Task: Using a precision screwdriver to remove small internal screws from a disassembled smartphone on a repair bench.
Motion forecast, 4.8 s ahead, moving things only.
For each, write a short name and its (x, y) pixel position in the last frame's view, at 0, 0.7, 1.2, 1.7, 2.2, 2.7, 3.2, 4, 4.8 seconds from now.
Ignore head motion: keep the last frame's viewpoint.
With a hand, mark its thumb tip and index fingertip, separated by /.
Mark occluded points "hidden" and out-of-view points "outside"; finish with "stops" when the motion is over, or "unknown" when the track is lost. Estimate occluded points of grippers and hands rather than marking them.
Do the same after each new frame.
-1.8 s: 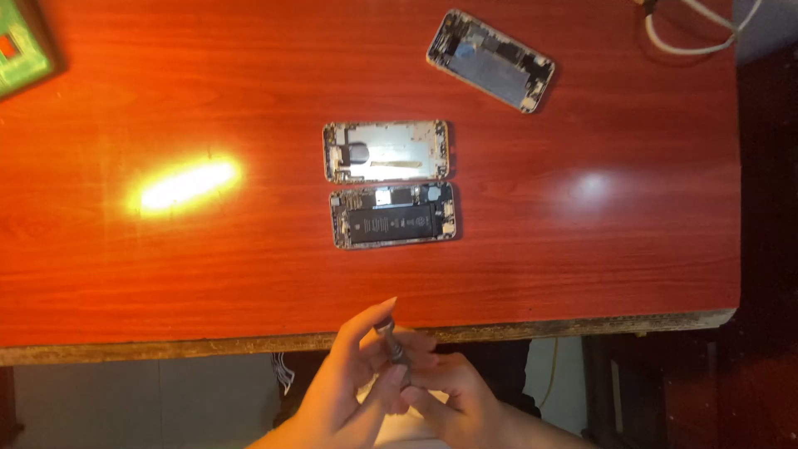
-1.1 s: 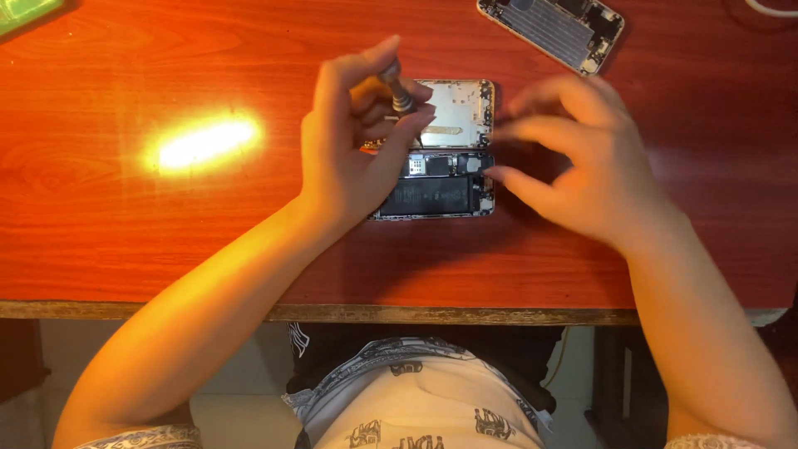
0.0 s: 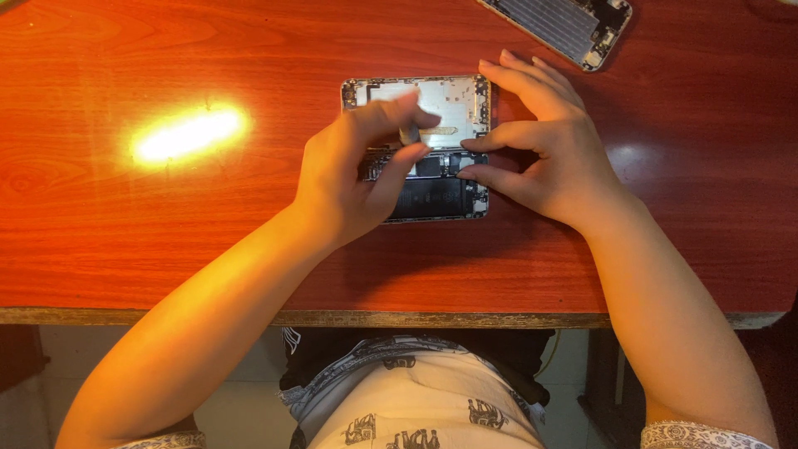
silver precision screwdriver: (410, 135) (413, 156) (421, 147) (417, 140) (421, 126) (432, 129) hidden hidden (436, 143)
left hand: (420, 147)/(411, 100) (406, 164)/(425, 127) (425, 168)/(405, 118) (426, 159)/(396, 105) (424, 145)/(413, 88) (435, 150)/(428, 92) (412, 170)/(483, 159) (441, 155)/(469, 127) (434, 157)/(439, 114)
right hand: (467, 174)/(468, 148) (463, 170)/(467, 148) (441, 167)/(449, 165) (456, 157)/(455, 158) (484, 136)/(490, 131) (471, 160)/(480, 152) (473, 154)/(486, 156) (470, 158)/(484, 154) (471, 159)/(476, 154)

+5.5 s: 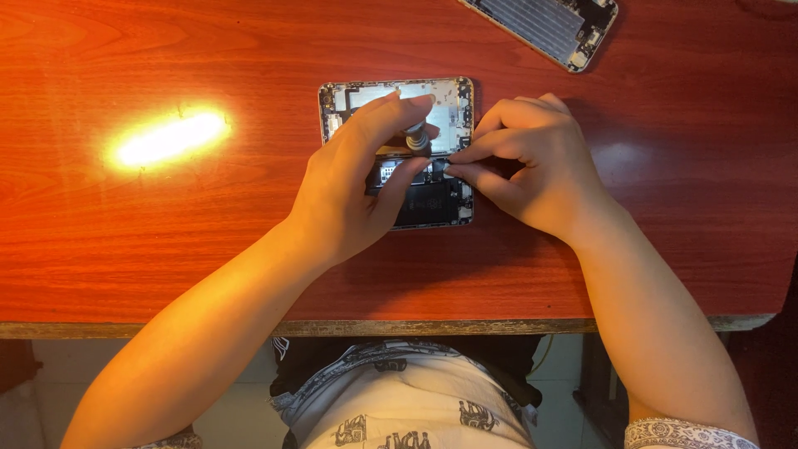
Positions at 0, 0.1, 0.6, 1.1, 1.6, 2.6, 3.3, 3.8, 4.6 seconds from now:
silver precision screwdriver: (419, 140) (415, 138) (414, 134) (416, 135) (415, 134) (419, 146) hidden hidden (438, 169)
left hand: (417, 158)/(421, 109) (414, 156)/(419, 108) (414, 159)/(412, 102) (415, 159)/(416, 101) (415, 158)/(413, 100) (424, 165)/(414, 113) (432, 171)/(460, 148) (404, 181)/(465, 161) (439, 178)/(443, 147)
right hand: (451, 167)/(452, 161) (452, 167)/(453, 163) (449, 168)/(452, 163) (448, 169)/(451, 164) (450, 171)/(453, 165) (465, 153)/(469, 152) (457, 167)/(480, 168) (463, 166)/(484, 173) (450, 182)/(453, 177)

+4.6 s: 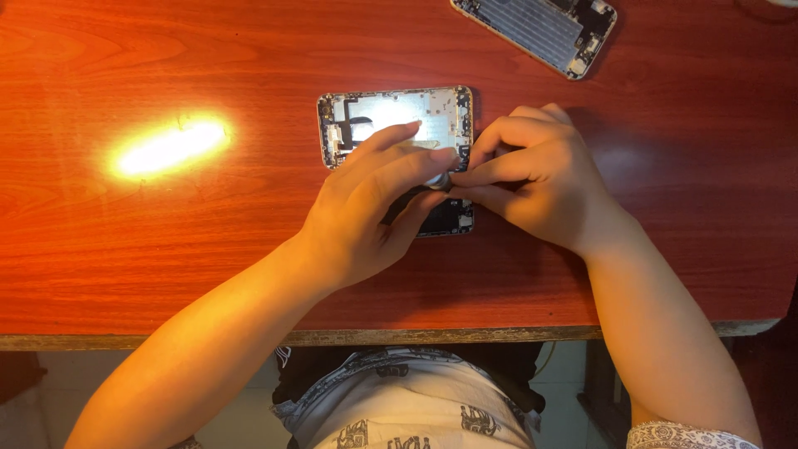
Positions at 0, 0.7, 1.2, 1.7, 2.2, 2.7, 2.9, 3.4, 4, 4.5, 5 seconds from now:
silver precision screwdriver: (438, 180) (428, 173) (455, 197) (447, 179) (457, 173) (459, 174) hidden hidden hidden (469, 189) (468, 187)
left hand: (438, 187)/(442, 158) (429, 181)/(432, 156) (450, 205)/(461, 171) (448, 190)/(451, 148) (455, 183)/(468, 143) (455, 181)/(474, 146) (433, 198)/(503, 181) (445, 190)/(505, 181) (466, 190)/(492, 161) (458, 186)/(483, 166) (457, 185)/(485, 164)
right hand: (450, 190)/(453, 185) (472, 155)/(473, 158) (475, 163)/(477, 165) (470, 165)/(476, 169) (468, 169)/(476, 171) (468, 169)/(479, 170) (473, 171)/(479, 174) (471, 174)/(477, 182) (479, 163)/(487, 183) stops

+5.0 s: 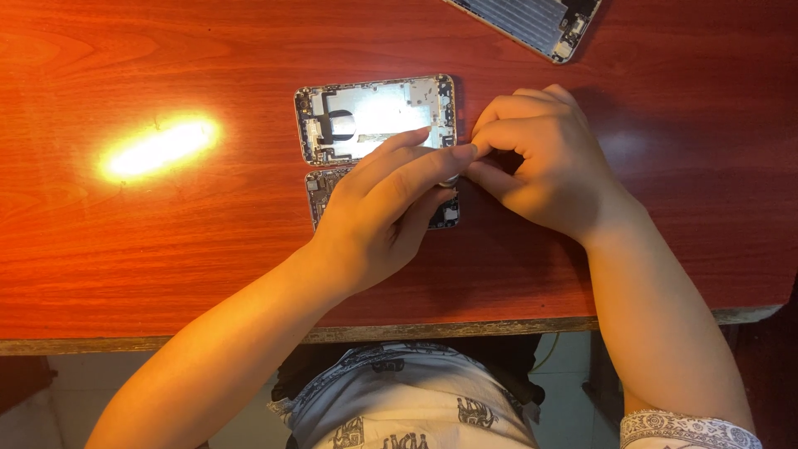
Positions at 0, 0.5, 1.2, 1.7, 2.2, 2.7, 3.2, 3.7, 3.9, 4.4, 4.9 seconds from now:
silver precision screwdriver: (449, 180) (448, 178) (449, 177) (449, 175) (447, 173) (430, 165) (406, 160) (408, 162) (406, 160) (408, 173) (442, 186)
left hand: (439, 178)/(463, 156) (442, 181)/(461, 149) (445, 185)/(461, 148) (445, 183)/(462, 147) (443, 181)/(461, 143) (432, 177)/(441, 147) (421, 174)/(386, 126) (419, 178)/(383, 126) (418, 174)/(382, 141) (415, 189)/(400, 146) (443, 199)/(446, 158)
right hand: (465, 156)/(479, 176) (464, 159)/(478, 174) (465, 154)/(479, 173) (469, 154)/(476, 171) (464, 160)/(469, 169) (459, 158)/(465, 159) (446, 182)/(453, 179) (447, 180)/(460, 181) (447, 179)/(462, 182) (460, 150)/(465, 160) (453, 166)/(468, 179)

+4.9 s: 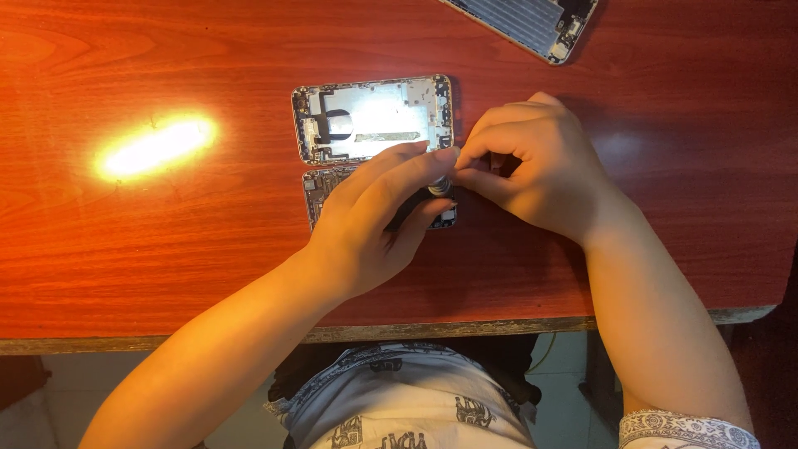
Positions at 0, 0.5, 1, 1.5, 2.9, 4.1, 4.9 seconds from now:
silver precision screwdriver: (439, 186) (459, 208) (452, 200) (446, 193) (443, 189) (437, 185) (410, 159)
left hand: (440, 199)/(443, 158) (415, 216)/(494, 218) (440, 198)/(483, 197) (436, 191)/(458, 165) (441, 196)/(453, 163) (438, 193)/(447, 157) (423, 183)/(387, 119)
right hand: (450, 166)/(465, 179) (441, 178)/(462, 183) (444, 177)/(462, 180) (458, 165)/(459, 177) (458, 169)/(465, 185) (454, 174)/(459, 181) (443, 203)/(448, 198)

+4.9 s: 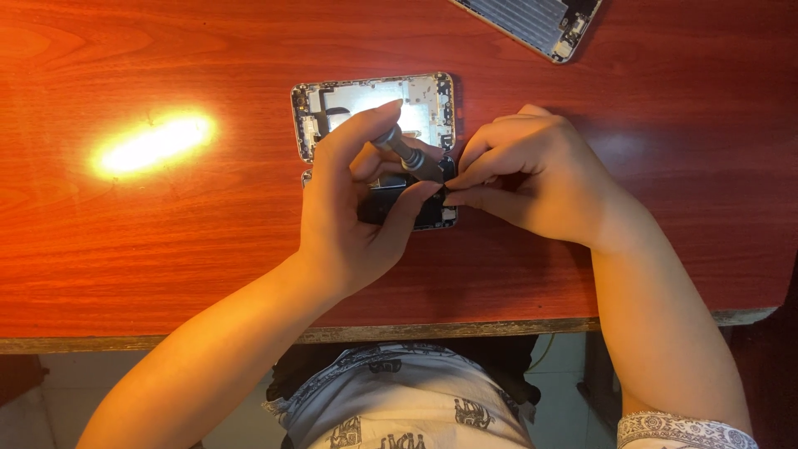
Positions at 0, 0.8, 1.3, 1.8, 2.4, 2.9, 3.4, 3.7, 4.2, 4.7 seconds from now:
silver precision screwdriver: (413, 160) (410, 164) (413, 165) (422, 197) (435, 199) (442, 209) (448, 219) (453, 225) (435, 208) (418, 191)
left hand: (426, 183)/(390, 118) (424, 186)/(382, 123) (427, 189)/(386, 128) (427, 207)/(422, 169) (440, 208)/(439, 170) (402, 227)/(475, 226) (416, 219)/(476, 222) (417, 236)/(485, 233) (447, 215)/(474, 213) (425, 206)/(416, 162)
right hand: (445, 203)/(450, 198) (445, 197)/(454, 196) (443, 202)/(453, 196) (448, 181)/(456, 188) (448, 179)/(471, 194) (446, 185)/(463, 190) (450, 190)/(465, 189) (448, 187)/(464, 190) (461, 182)/(463, 189) (452, 178)/(456, 183)

